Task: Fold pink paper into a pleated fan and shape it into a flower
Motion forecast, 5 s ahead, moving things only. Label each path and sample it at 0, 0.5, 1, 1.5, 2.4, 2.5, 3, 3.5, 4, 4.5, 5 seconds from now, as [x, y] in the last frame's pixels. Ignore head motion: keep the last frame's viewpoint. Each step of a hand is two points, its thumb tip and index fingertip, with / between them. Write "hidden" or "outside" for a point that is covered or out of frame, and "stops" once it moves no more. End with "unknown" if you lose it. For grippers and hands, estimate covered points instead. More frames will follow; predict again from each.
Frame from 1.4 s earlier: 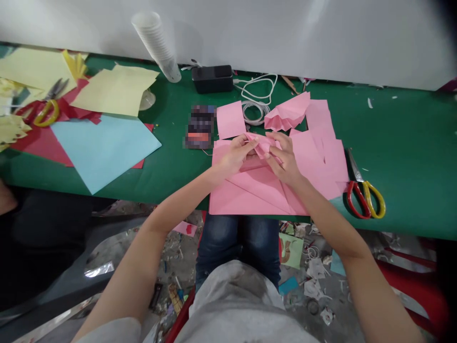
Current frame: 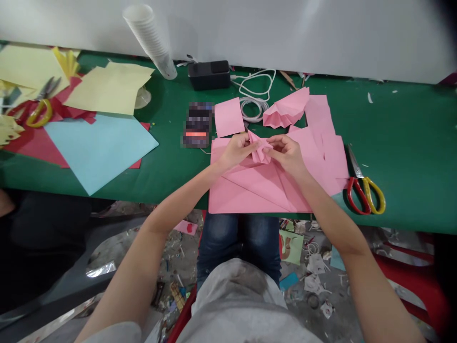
left hand: [264, 143]/[260, 147] [265, 147]/[259, 141] [263, 146]/[256, 141] [264, 146]/[258, 140] [264, 143]/[257, 140] [263, 140]/[256, 142] [238, 117]/[252, 130] [252, 130]/[247, 137] [263, 145]/[254, 149] [266, 156]/[246, 161] [267, 147]/[252, 157]

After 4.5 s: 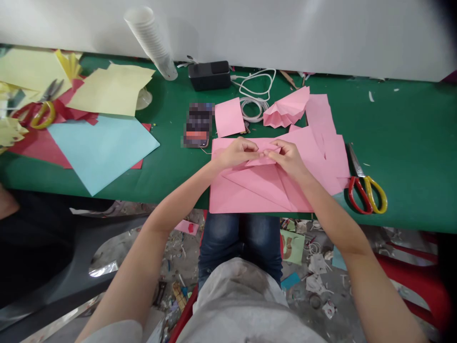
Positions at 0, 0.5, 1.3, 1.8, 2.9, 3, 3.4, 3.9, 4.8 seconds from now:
small pleated pink paper: [261, 155] [263, 151] [269, 141] [268, 143] [271, 142] [272, 143] [272, 142] [279, 135] [262, 152]
left hand: [266, 156]/[247, 161] [267, 147]/[253, 157] [265, 144]/[261, 141] [264, 146]/[259, 143] [261, 149]/[264, 148] [262, 149]/[265, 148] [265, 149]/[262, 145] [260, 141]/[262, 138] [269, 148]/[251, 153]

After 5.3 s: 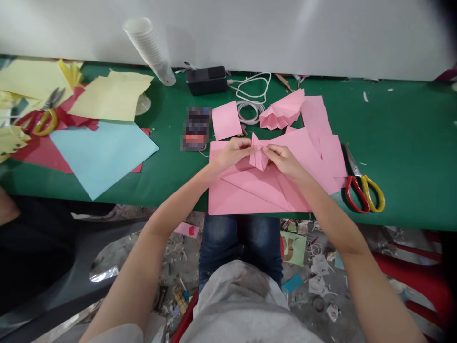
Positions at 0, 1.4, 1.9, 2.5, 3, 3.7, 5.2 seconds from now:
small pleated pink paper: [258, 153] [256, 146] [258, 146] [260, 148] [260, 148] [255, 144] [255, 145]
left hand: [263, 149]/[250, 155] [259, 143]/[249, 142] [258, 145]/[250, 139] [265, 154]/[264, 143] [265, 155]/[264, 145] [257, 145]/[251, 140] [256, 138]/[254, 143]
right hand: [262, 148]/[264, 159] [258, 151]/[262, 148] [260, 154]/[264, 143] [256, 159]/[258, 146] [258, 160]/[256, 144] [264, 148]/[262, 138] [265, 148]/[257, 144]

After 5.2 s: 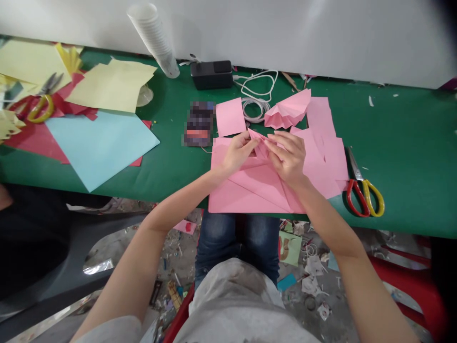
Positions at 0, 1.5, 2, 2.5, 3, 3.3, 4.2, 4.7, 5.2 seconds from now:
left hand: [261, 136]/[259, 141] [256, 132]/[257, 140] [264, 138]/[262, 140] [263, 137]/[260, 140] [260, 136]/[260, 141] [259, 136]/[261, 138] [265, 149]/[267, 140] [263, 141]/[261, 142] [263, 139]/[261, 142]
right hand: [270, 147]/[261, 142] [266, 154]/[259, 152] [265, 158]/[260, 154] [266, 145]/[272, 159] [261, 149]/[270, 162] [262, 149]/[271, 160] [265, 148]/[266, 151] [261, 149]/[262, 154] [260, 149]/[261, 154]

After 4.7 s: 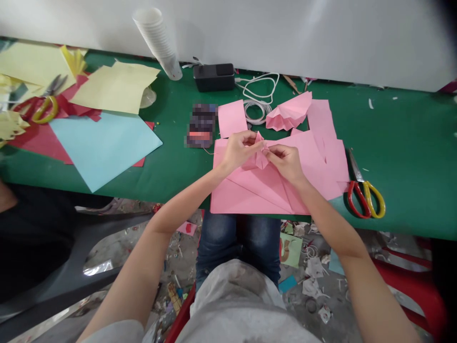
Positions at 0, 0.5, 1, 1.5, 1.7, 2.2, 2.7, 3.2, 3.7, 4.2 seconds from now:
left hand: [265, 143]/[263, 144] [265, 141]/[263, 144] [260, 138]/[258, 144] [267, 141]/[257, 150] [262, 139]/[255, 147] [266, 149]/[257, 149] [264, 142]/[256, 150] [263, 142]/[258, 148] [265, 143]/[266, 143] [268, 153]/[267, 148]
right hand: [263, 151]/[264, 156] [262, 151]/[263, 156] [261, 152]/[262, 156] [263, 151]/[265, 156] [262, 154]/[265, 160] [269, 156]/[271, 160] [266, 153]/[265, 145] [269, 150]/[273, 143] [273, 147]/[270, 140] [273, 147]/[265, 139]

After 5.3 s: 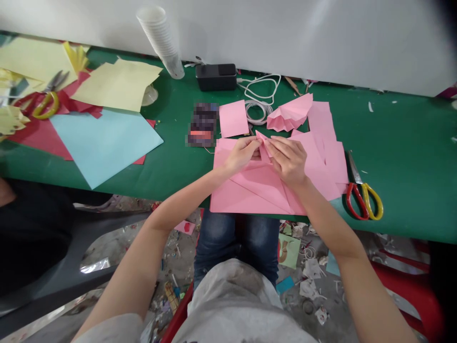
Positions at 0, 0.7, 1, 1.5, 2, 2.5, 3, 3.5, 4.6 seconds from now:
right hand: [269, 153]/[260, 143] [271, 154]/[259, 146] [268, 155]/[257, 145] [267, 154]/[255, 147] [268, 153]/[259, 148] [266, 155]/[260, 152] [272, 151]/[264, 149] [270, 152]/[260, 148] [267, 148]/[276, 159]

